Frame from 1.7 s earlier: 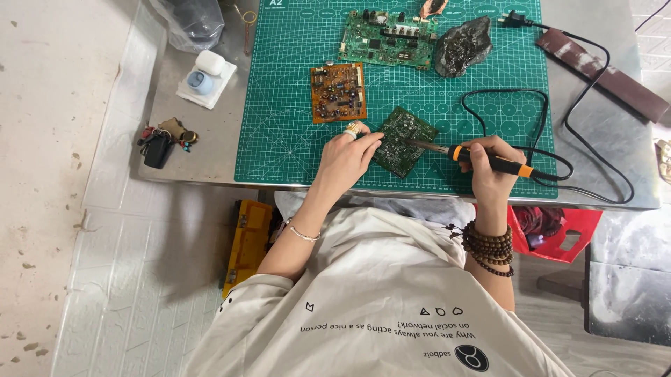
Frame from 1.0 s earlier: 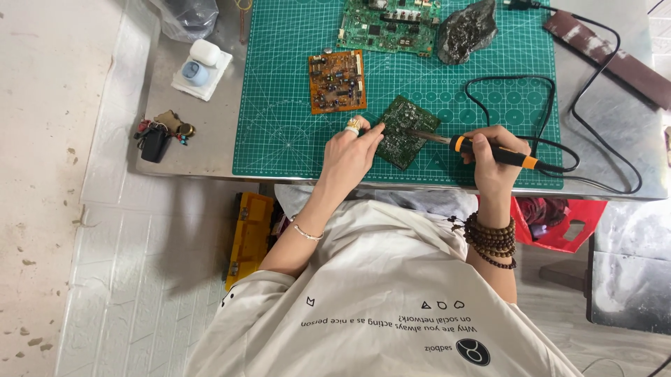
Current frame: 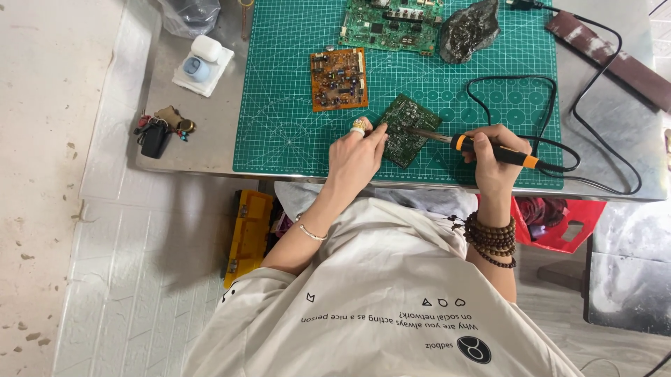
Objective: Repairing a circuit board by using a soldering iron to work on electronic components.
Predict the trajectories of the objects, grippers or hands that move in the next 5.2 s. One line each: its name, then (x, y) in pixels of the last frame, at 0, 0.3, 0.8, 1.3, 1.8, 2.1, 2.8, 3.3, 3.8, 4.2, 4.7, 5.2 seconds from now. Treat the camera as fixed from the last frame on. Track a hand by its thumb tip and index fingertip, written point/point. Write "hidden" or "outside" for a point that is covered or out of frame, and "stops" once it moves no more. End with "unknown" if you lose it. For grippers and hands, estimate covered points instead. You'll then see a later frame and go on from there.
black and orange soldering iron: (479, 148) (479, 149) (479, 146) (481, 146) (479, 148) (477, 150) (469, 148) (469, 149) (465, 154) stops
left hand: (386, 138)/(388, 128) (384, 133)/(387, 126) (385, 133)/(389, 126) (385, 134)/(386, 128) (380, 139)/(385, 129) (374, 126)/(380, 123) (377, 126)/(379, 123) (400, 141)/(378, 124) (385, 141)/(377, 122) (374, 128)/(375, 121) (375, 126)/(374, 121) (379, 124)/(378, 118)
right hand: (478, 132)/(467, 135) (477, 133)/(466, 136) (478, 131)/(466, 133) (478, 131)/(466, 134) (477, 133)/(467, 135) (477, 133)/(465, 136) (467, 132)/(457, 133) (468, 133)/(458, 133) (464, 136)/(454, 138) stops

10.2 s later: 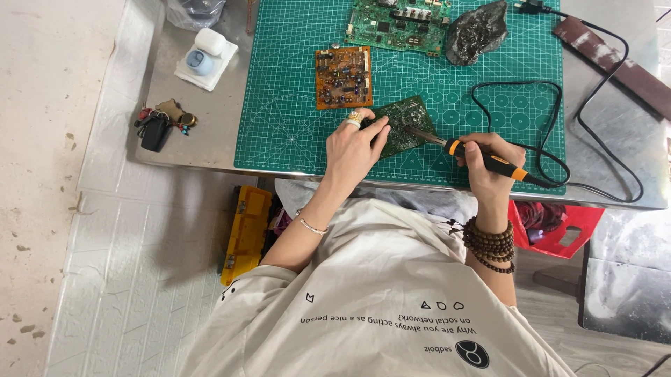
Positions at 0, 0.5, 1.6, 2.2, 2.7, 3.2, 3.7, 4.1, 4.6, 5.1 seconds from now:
black and orange soldering iron: (471, 155) (470, 155) (472, 154) (476, 158) (479, 155) (482, 145) stops

